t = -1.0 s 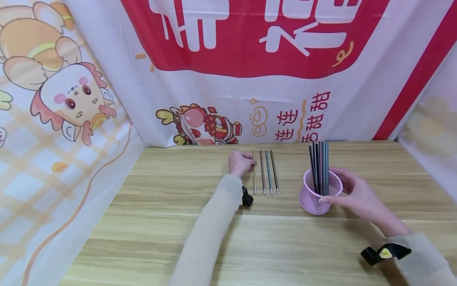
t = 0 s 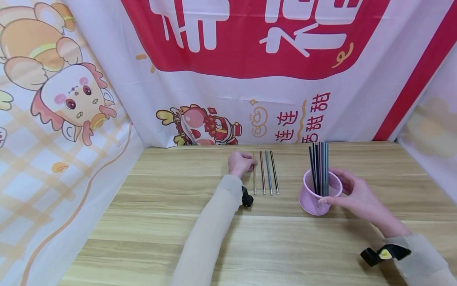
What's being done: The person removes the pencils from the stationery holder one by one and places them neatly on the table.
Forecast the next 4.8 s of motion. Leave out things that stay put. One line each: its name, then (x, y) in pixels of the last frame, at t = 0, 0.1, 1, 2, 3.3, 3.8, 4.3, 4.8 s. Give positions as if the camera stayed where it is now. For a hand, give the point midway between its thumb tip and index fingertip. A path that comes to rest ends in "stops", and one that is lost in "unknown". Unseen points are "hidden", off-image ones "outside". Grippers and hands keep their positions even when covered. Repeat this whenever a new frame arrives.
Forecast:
dark striped pencil: (312, 169) (312, 169) (312, 169) (312, 169) (312, 168) (310, 168) (308, 163) (304, 158)
left hand: (252, 159) (251, 157) (284, 148) (309, 163) (308, 161) (306, 159) (303, 154) (298, 146)

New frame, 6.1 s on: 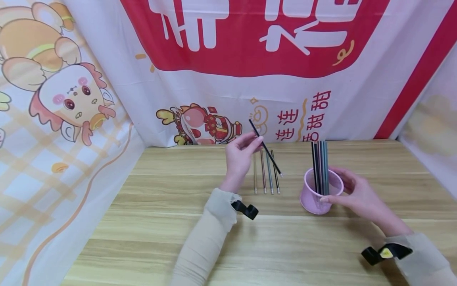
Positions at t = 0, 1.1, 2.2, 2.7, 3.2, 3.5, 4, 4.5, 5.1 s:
dark striped pencil: (266, 148) (248, 155) (251, 159) (250, 167) (248, 170) stops
left hand: (256, 135) (237, 141) (244, 144) (246, 154) (245, 158) (245, 159) (245, 159) (246, 152) (271, 148)

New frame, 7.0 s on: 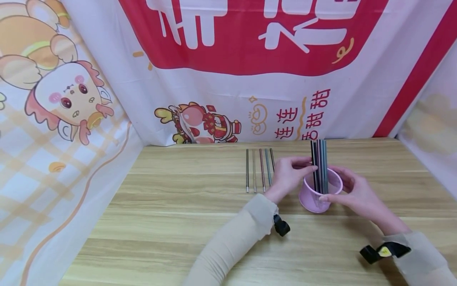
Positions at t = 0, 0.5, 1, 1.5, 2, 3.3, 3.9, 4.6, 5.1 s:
black pencil: (314, 164) (315, 164) (312, 163) (309, 161) (298, 150) (256, 147) (246, 155) (237, 162) (239, 167)
left hand: (311, 162) (310, 160) (308, 158) (304, 152) (293, 141) (248, 137) (239, 143) (236, 147) (238, 157)

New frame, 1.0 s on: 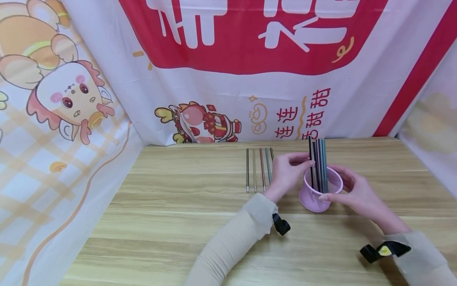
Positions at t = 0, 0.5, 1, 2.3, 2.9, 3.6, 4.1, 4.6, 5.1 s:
black pencil: (311, 162) (308, 159) (297, 148) (255, 145) (246, 153) (237, 161) (239, 166) stops
left hand: (308, 157) (304, 152) (293, 140) (248, 137) (240, 142) (236, 146) (238, 156) stops

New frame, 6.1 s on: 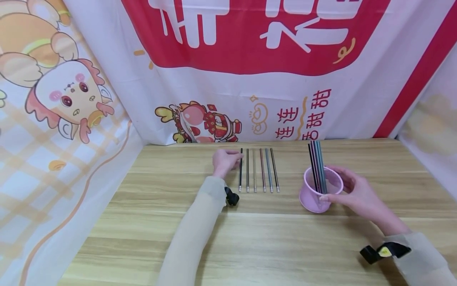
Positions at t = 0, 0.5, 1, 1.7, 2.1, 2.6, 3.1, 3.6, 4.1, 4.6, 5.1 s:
left hand: (238, 153) (259, 148) (285, 156) (302, 161) (308, 163) (310, 164) (310, 163) (308, 160) (306, 158) (305, 156) (303, 152)

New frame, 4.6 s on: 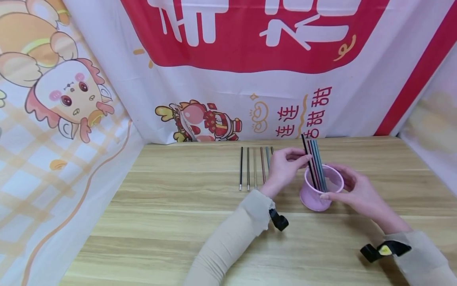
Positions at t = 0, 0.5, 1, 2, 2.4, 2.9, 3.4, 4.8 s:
black pencil: (309, 160) (308, 159) (305, 155) (281, 146) (270, 147) (261, 151) (252, 153) (228, 157)
left hand: (305, 155) (303, 151) (298, 145) (275, 136) (265, 135) (254, 137) (244, 140) (224, 144)

